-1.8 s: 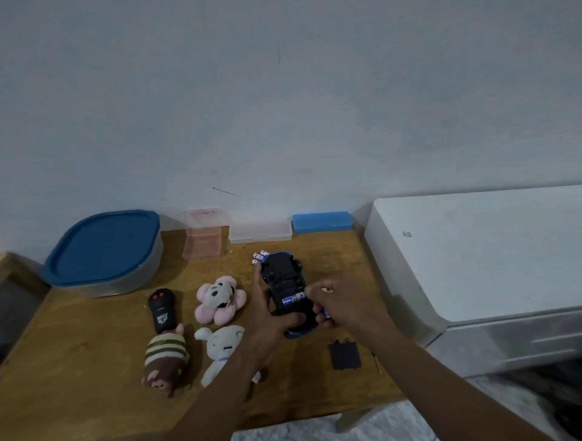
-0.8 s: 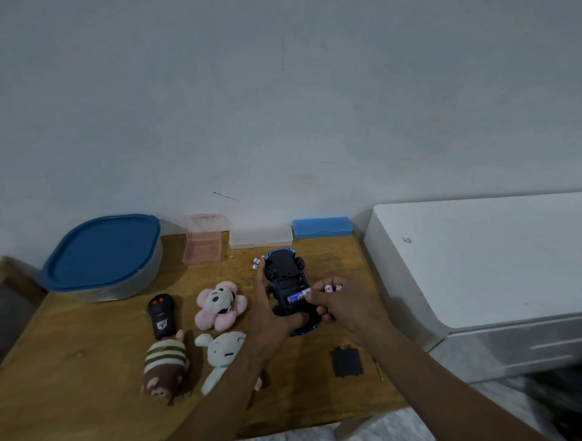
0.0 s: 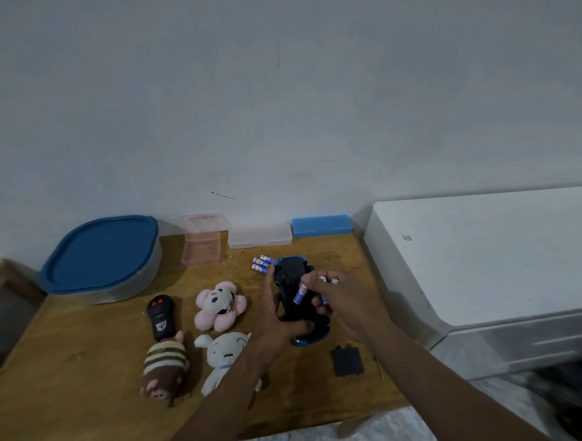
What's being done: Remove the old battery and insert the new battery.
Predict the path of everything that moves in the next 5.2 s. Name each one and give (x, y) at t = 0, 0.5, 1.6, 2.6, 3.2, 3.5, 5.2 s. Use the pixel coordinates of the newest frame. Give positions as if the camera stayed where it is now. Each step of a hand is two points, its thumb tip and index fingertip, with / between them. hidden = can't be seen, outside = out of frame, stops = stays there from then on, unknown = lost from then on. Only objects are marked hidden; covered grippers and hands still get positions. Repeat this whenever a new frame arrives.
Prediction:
blue and black toy car: (300, 300) (297, 329) (292, 332) (285, 340) stops
blue and white AA battery: (301, 293) (343, 302) (385, 309) hidden hidden hidden (331, 224)
pair of blue AA batteries: (328, 283) (343, 313) (388, 317) (362, 233) (358, 231) (357, 231) hidden
left hand: (312, 324)/(280, 261) (305, 351)/(289, 294) (295, 310)/(289, 300) (323, 230)/(323, 213) (320, 227)/(322, 214) (320, 222)/(322, 212) (315, 220)/(318, 218)
right hand: (304, 279)/(302, 281) (336, 276)/(332, 288) (362, 286)/(365, 293) (351, 228)/(353, 222) (346, 227)/(350, 227) (346, 226)/(349, 227) (355, 226)/(353, 229)

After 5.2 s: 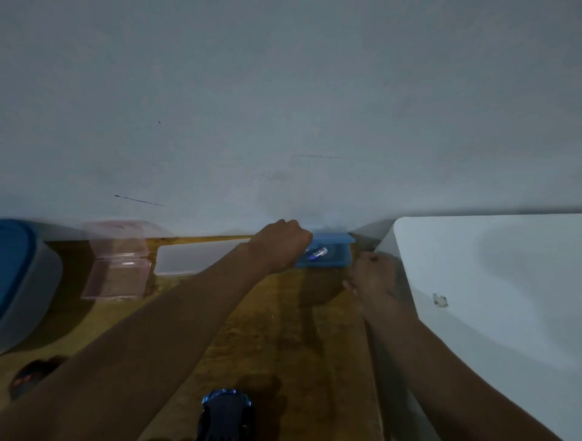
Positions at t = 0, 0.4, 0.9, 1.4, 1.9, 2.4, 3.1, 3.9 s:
blue and black toy car: (226, 424) (226, 424) (226, 424) (226, 424) (227, 423) (237, 411) (159, 379) (164, 339)
blue plastic case: (314, 251) (303, 250) stops
left hand: (291, 245)/(299, 240) (297, 258)/(307, 241) (295, 263)/(308, 240) (242, 325)/(243, 297) outside outside/(185, 414) outside/(60, 366) (106, 419)/(70, 311)
right hand: (356, 261)/(353, 261) (337, 254)/(345, 251) (333, 255)/(344, 252) (328, 318)/(333, 305) outside/(252, 413) outside/(222, 435) (110, 416)/(113, 376) (169, 313)/(172, 282)

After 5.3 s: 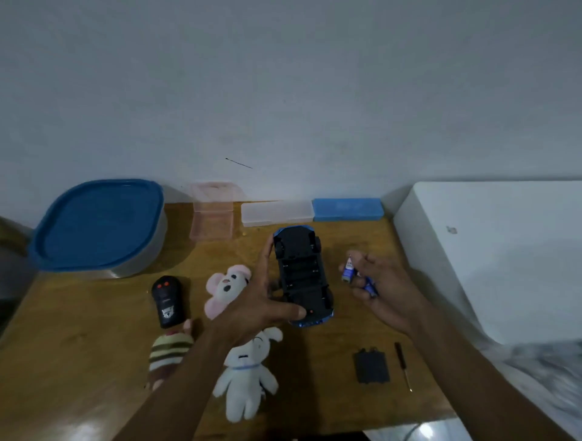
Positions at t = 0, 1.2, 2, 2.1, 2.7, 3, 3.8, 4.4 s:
blue and black toy car: (303, 275) (306, 275) (316, 274) (317, 275) (312, 270) (313, 273) stops
blue and white AA battery: (348, 270) (305, 263) (315, 260) (316, 262) (304, 259) stops
blue and white AA battery: (369, 287) (337, 255) (347, 248) (345, 250) (342, 245) (347, 245) (327, 263) (311, 264)
left hand: (302, 314)/(276, 235) (308, 312)/(278, 234) (320, 312)/(291, 229) (320, 313)/(292, 231) (313, 314)/(287, 227) (313, 316)/(289, 228) (307, 315)/(290, 236) (305, 315)/(295, 239)
right hand: (351, 255)/(343, 257) (316, 245)/(326, 252) (322, 246)/(334, 248) (324, 248)/(334, 252) (308, 250)/(325, 254) (305, 253)/(333, 255) (325, 244)/(328, 240) (302, 249)/(304, 242)

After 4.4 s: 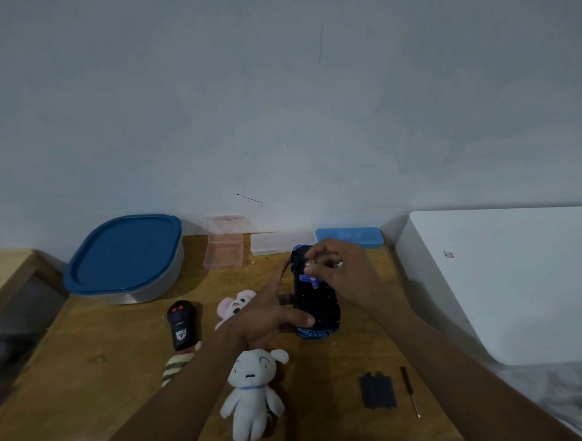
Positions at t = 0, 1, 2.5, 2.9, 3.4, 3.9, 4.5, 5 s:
blue and black toy car: (315, 291) (311, 284) (303, 277) (312, 286) (324, 303) (340, 337) (353, 346) (352, 340)
blue and white AA battery: (307, 277) (306, 271) (301, 264) (309, 274) (323, 291) (339, 325) (352, 333) (350, 327)
blue and white AA battery: (315, 280) (306, 278) (303, 273) (306, 283) (320, 300) (340, 334) (354, 342) (352, 336)
blue and white AA battery: hidden hidden (303, 281) (309, 291) (324, 310) (341, 342) (354, 351) (353, 346)
left hand: (310, 327)/(299, 258) (309, 321)/(293, 253) (306, 316)/(283, 247) (313, 324)/(292, 253) (321, 340)/(304, 265) (340, 376)/(324, 298) (356, 388)/(336, 308) (356, 382)/(333, 305)
right hand: (305, 265)/(307, 258) (317, 270)/(307, 267) (313, 269)/(319, 277) (311, 281)/(332, 277) (319, 295)/(340, 289) (375, 345)/(379, 340) (381, 404)/(384, 380) (379, 400)/(381, 372)

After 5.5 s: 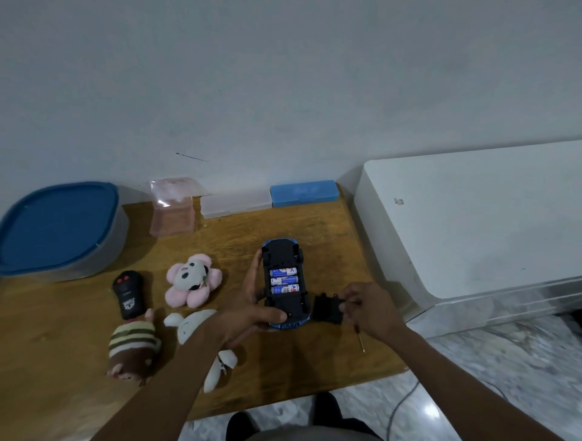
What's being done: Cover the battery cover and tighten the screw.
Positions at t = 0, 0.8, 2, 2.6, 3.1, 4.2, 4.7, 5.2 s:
blue and black toy car: (285, 283) (263, 240) (266, 236) (266, 236) (269, 239) (292, 266) (299, 283) (312, 293)
black battery cover: (327, 309) (258, 231) (260, 230) (260, 233) (264, 236) (288, 262) (299, 282) (314, 291)
small black screwdriver: (359, 337) (359, 337) (359, 337) (359, 337) (359, 337) (359, 337) (359, 337) (358, 317)
blue and white AA battery: (285, 288) (262, 247) hidden hidden hidden hidden hidden hidden
left hand: (286, 323)/(269, 250) (261, 278)/(248, 207) (263, 274)/(250, 201) (264, 273)/(247, 201) (269, 277)/(250, 204) (292, 304)/(276, 233) (298, 318)/(282, 252) (311, 329)/(296, 263)
right hand: (343, 306)/(340, 302) (281, 222)/(276, 217) (284, 222)/(279, 220) (271, 223)/(276, 211) (275, 229)/(282, 225) (289, 264)/(306, 257) (342, 285)/(341, 284) (359, 318)/(363, 326)

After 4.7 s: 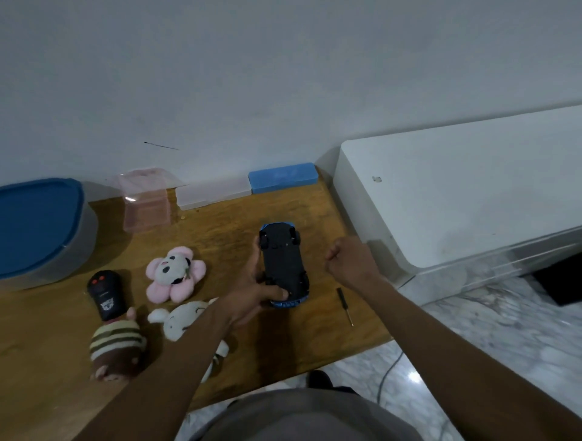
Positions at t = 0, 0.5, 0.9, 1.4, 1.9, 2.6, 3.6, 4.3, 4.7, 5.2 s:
blue and black toy car: (284, 265) (298, 274) (297, 256) (293, 227) (272, 207) stops
black battery cover: (284, 263) (298, 271) (297, 254) (293, 224) (271, 205) stops
small black screwdriver: (345, 306) (343, 292) (341, 240) (313, 168) (291, 171) (287, 175) (279, 167) (274, 156) stops
left hand: (286, 300)/(264, 236) (300, 309)/(279, 245) (299, 290)/(279, 227) (294, 264)/(270, 190) (272, 248)/(244, 174) (273, 251)/(245, 177) (270, 249)/(244, 177) stops
right hand: (327, 263)/(326, 262) (345, 294)/(350, 301) (336, 232)/(341, 227) (315, 169)/(317, 157) (302, 169)/(305, 155) (296, 173)/(299, 161) (288, 164)/(286, 159) (281, 158)/(284, 149) (279, 158)/(288, 153) (279, 160)/(287, 156)

